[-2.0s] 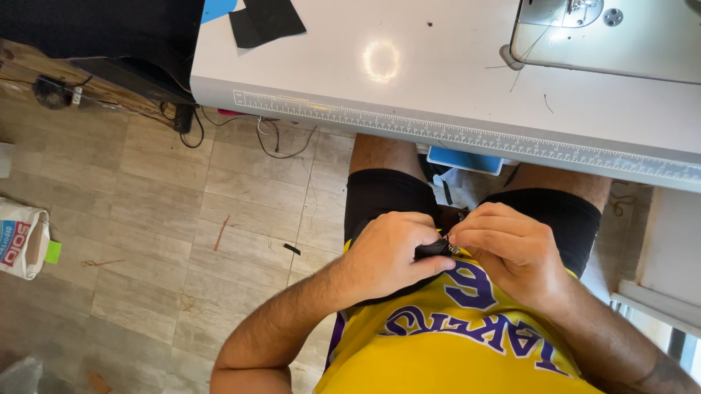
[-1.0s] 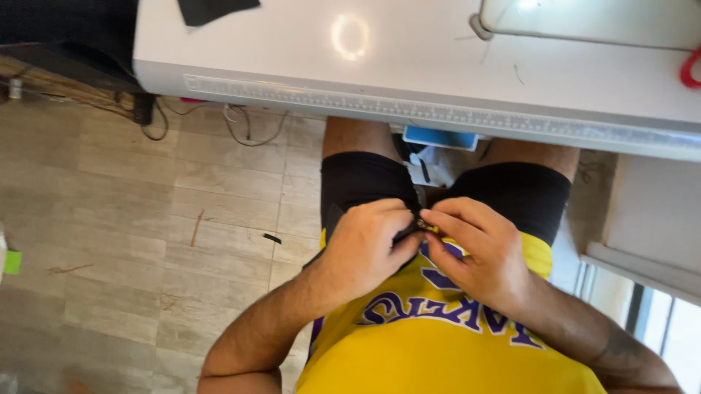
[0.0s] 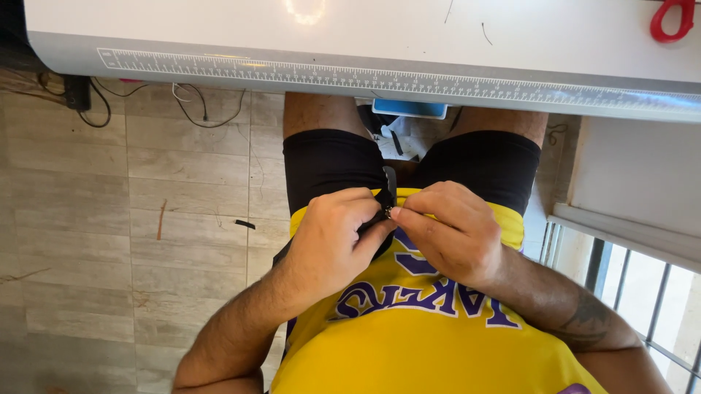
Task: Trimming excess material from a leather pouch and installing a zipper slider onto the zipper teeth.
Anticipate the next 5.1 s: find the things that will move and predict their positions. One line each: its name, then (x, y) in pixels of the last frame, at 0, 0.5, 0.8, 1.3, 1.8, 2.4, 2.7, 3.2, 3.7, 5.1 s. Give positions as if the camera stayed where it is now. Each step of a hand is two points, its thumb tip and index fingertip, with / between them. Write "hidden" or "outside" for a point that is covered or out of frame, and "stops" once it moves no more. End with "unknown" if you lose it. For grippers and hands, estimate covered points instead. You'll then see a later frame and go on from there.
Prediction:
black leather zipper pouch: (377, 213) (385, 203) (366, 224) (338, 219) (345, 192) (375, 153) (369, 149) (346, 143) (341, 144) (348, 137)
metal zipper slider: (389, 212) (396, 216) (398, 217) (395, 218) (388, 217) (411, 224) (379, 211) (319, 184) (317, 188) (328, 182)
left hand: (387, 219)/(376, 231) (393, 223)/(387, 231) (394, 220)/(394, 224) (389, 208)/(396, 215) (380, 217)/(402, 190) (397, 220)/(408, 201) (372, 211)/(378, 201) (315, 181)/(318, 172) (312, 187)/(316, 178) (321, 170)/(317, 152)
right hand: (400, 215)/(393, 215) (404, 217)/(400, 219) (404, 216)/(403, 217) (403, 225)/(397, 229) (402, 213)/(393, 218) (415, 233)/(417, 224) (376, 221)/(383, 215) (327, 185)/(323, 179) (324, 191)/(321, 188) (337, 186)/(332, 184)

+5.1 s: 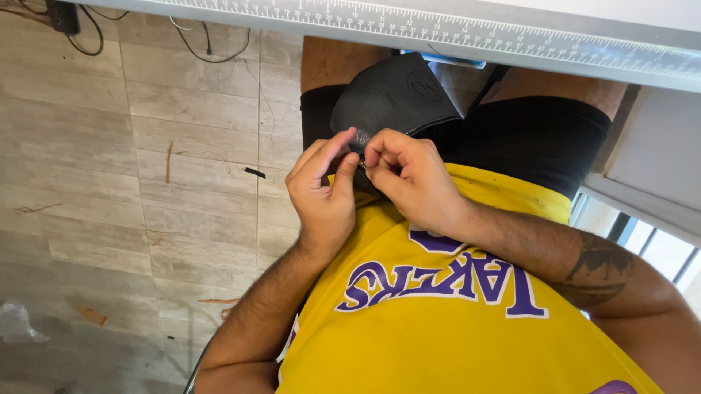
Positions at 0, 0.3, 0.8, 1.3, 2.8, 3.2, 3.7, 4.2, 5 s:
black leather zipper pouch: (392, 109) (388, 107) (385, 108) (379, 105) (348, 128) (334, 134) (354, 129) (349, 140) (308, 125)
metal zipper slider: (363, 164) (361, 163) (352, 165) (348, 159) (406, 173) (400, 180) (389, 186) (397, 159) (356, 223)
left hand: (355, 149)/(352, 127) (345, 152)/(337, 119) (347, 149)/(355, 136) (339, 146)/(347, 134) (336, 193)/(254, 124) (345, 192)/(260, 125) (311, 88)/(213, 31) (358, 116)/(315, 82) (288, 85)/(232, 79)
right hand: (373, 169)/(367, 168) (370, 168)/(369, 156) (357, 167)/(354, 152) (353, 162)/(351, 151) (414, 179)/(410, 169) (406, 188)/(402, 184) (387, 193)/(397, 192) (401, 166)/(402, 165) (359, 231)/(370, 232)

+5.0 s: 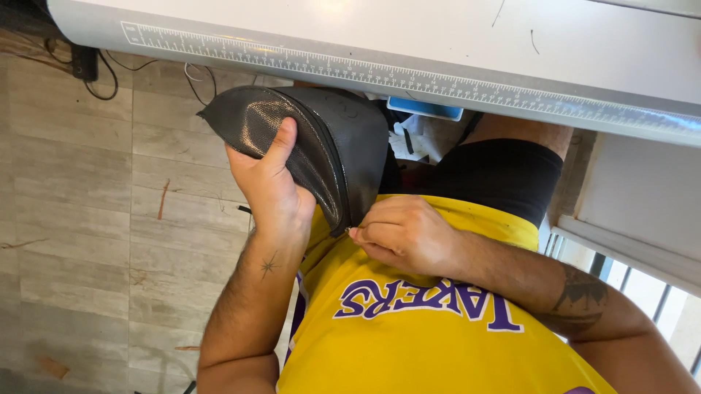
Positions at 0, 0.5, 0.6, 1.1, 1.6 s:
black leather zipper pouch: (312, 148) (345, 142) (374, 148) (329, 142) (353, 175)
metal zipper slider: (349, 230) (370, 203) (369, 199) (434, 181) (461, 171)
left hand: (298, 115)/(253, 109) (372, 163)/(351, 148) (373, 158)/(352, 147) (345, 148)/(321, 136) (351, 200)/(359, 171)
right hand: (352, 237)/(361, 239) (374, 207)/(374, 207) (371, 208)/(376, 208) (441, 182)/(444, 177) (461, 181)/(469, 174)

